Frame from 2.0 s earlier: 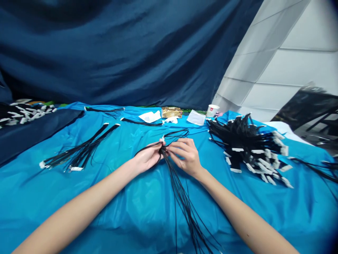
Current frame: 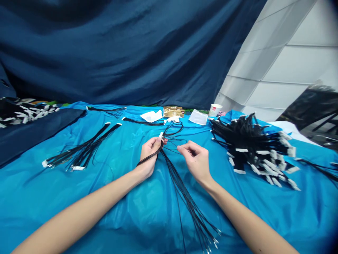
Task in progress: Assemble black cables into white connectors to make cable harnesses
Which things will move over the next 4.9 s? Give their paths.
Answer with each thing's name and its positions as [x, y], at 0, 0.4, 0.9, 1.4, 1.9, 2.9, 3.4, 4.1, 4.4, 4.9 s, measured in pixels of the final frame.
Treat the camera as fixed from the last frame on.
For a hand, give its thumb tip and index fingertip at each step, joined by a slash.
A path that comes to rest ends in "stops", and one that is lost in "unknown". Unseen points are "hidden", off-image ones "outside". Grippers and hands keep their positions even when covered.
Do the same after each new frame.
black cable bundle with white connector: [161, 150] [161, 150] [161, 149] [163, 151] [168, 154] [163, 146] [165, 152] stops
left hand: [161, 138]/[166, 141] [162, 138]/[166, 141] [161, 137]/[166, 140] [164, 139]/[168, 143] [171, 143]/[174, 148] [160, 138]/[161, 137] [164, 145]/[166, 144] [165, 146]/[168, 145] [166, 146]/[168, 144] [163, 144]/[165, 143]
right hand: [179, 147]/[179, 154] [180, 147]/[180, 155] [179, 147]/[179, 155] [178, 148]/[175, 150] [178, 149]/[174, 147] [175, 153]/[169, 154] [173, 158]/[166, 158] [172, 157]/[167, 156] [171, 155]/[166, 151] [202, 128]/[196, 128]

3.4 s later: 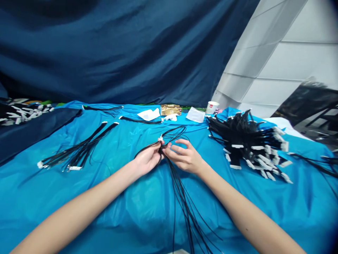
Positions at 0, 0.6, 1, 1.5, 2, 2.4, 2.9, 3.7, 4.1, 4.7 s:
left hand: [161, 143]/[163, 142] [162, 144]/[165, 142] [163, 144]/[165, 142] [161, 142]/[162, 141] [162, 140]/[164, 141] [165, 139]/[165, 142] [165, 138]/[166, 142] [163, 136]/[168, 140] [165, 138]/[168, 142] [170, 145]/[173, 146]
right hand: [170, 156]/[164, 156] [169, 154]/[164, 154] [168, 153]/[164, 149] [198, 125]/[193, 125] [176, 145]/[174, 144] [175, 146]/[174, 146] [175, 147]/[174, 147] [174, 148]/[174, 151] [176, 145]/[175, 148] [175, 147]/[172, 143]

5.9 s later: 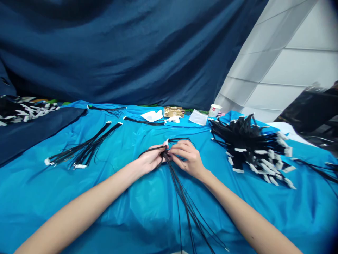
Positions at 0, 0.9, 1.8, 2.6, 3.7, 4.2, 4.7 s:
black cable bundle with white connector: [166, 154] [165, 150] [165, 150] [166, 150] [160, 141] [164, 145] [164, 145]
left hand: [167, 146]/[168, 146] [167, 140]/[170, 142] [166, 140]/[169, 144] [167, 140]/[170, 144] [158, 133]/[160, 133] [161, 137]/[162, 135] [162, 137]/[164, 137]
right hand: [171, 155]/[168, 153] [179, 148]/[181, 155] [180, 149]/[182, 157] [179, 149]/[180, 155] [183, 143]/[184, 142] [174, 155]/[172, 158] [183, 144]/[179, 144]

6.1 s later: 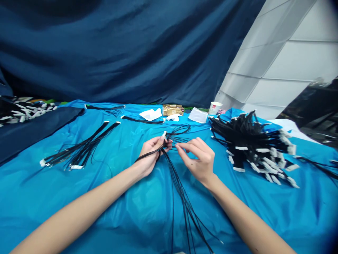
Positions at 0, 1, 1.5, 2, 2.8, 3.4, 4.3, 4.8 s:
left hand: [166, 138]/[169, 142] [162, 140]/[165, 140] [165, 145]/[167, 144] [165, 146]/[167, 145] [165, 139]/[168, 143] [162, 135]/[165, 139] [161, 135]/[165, 139] [168, 141]/[171, 144]
right hand: [178, 147]/[177, 147] [172, 158]/[166, 160] [173, 161]/[165, 159] [170, 161]/[165, 160] [189, 139]/[188, 135] [181, 146]/[180, 150] [180, 144]/[181, 150] [178, 146]/[175, 149]

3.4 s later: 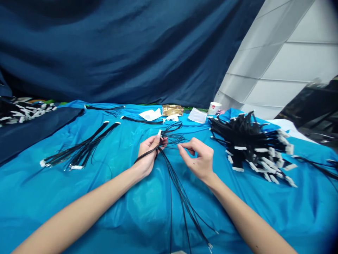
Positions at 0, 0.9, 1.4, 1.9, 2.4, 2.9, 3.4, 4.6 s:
black cable bundle with white connector: [160, 147] [159, 148] [165, 153] [165, 150] [158, 142] [162, 145] [165, 150] [166, 153]
left hand: [162, 135]/[165, 139] [161, 135]/[165, 139] [167, 141]/[171, 144] [167, 141]/[170, 144] [157, 132]/[157, 132] [161, 138]/[163, 138] [165, 143]/[167, 143] [166, 146]/[169, 143]
right hand: [180, 146]/[180, 150] [179, 144]/[180, 150] [178, 146]/[175, 149] [178, 146]/[173, 142] [183, 142]/[183, 141] [171, 154]/[170, 153] [174, 158]/[167, 161] [169, 157]/[166, 155]

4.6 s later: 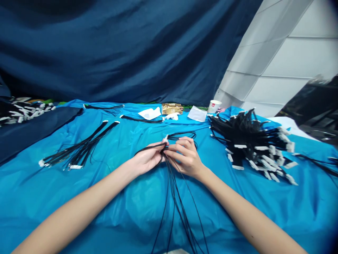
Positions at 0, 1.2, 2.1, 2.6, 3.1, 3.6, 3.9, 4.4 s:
black cable bundle with white connector: [165, 152] [160, 144] [161, 142] [160, 142] [158, 143] [163, 146] stops
left hand: [166, 144]/[168, 142] [157, 136]/[160, 137] [160, 134]/[162, 136] [160, 133]/[162, 135] [157, 134]/[159, 135] [163, 138]/[164, 139] [165, 140]/[168, 141] [166, 139]/[168, 142]
right hand: [168, 156]/[165, 154] [174, 152]/[169, 149] [169, 166]/[162, 164] [178, 157]/[169, 154] [200, 130]/[195, 125] [177, 150]/[174, 147] [179, 147]/[176, 145] [179, 147]/[176, 148]

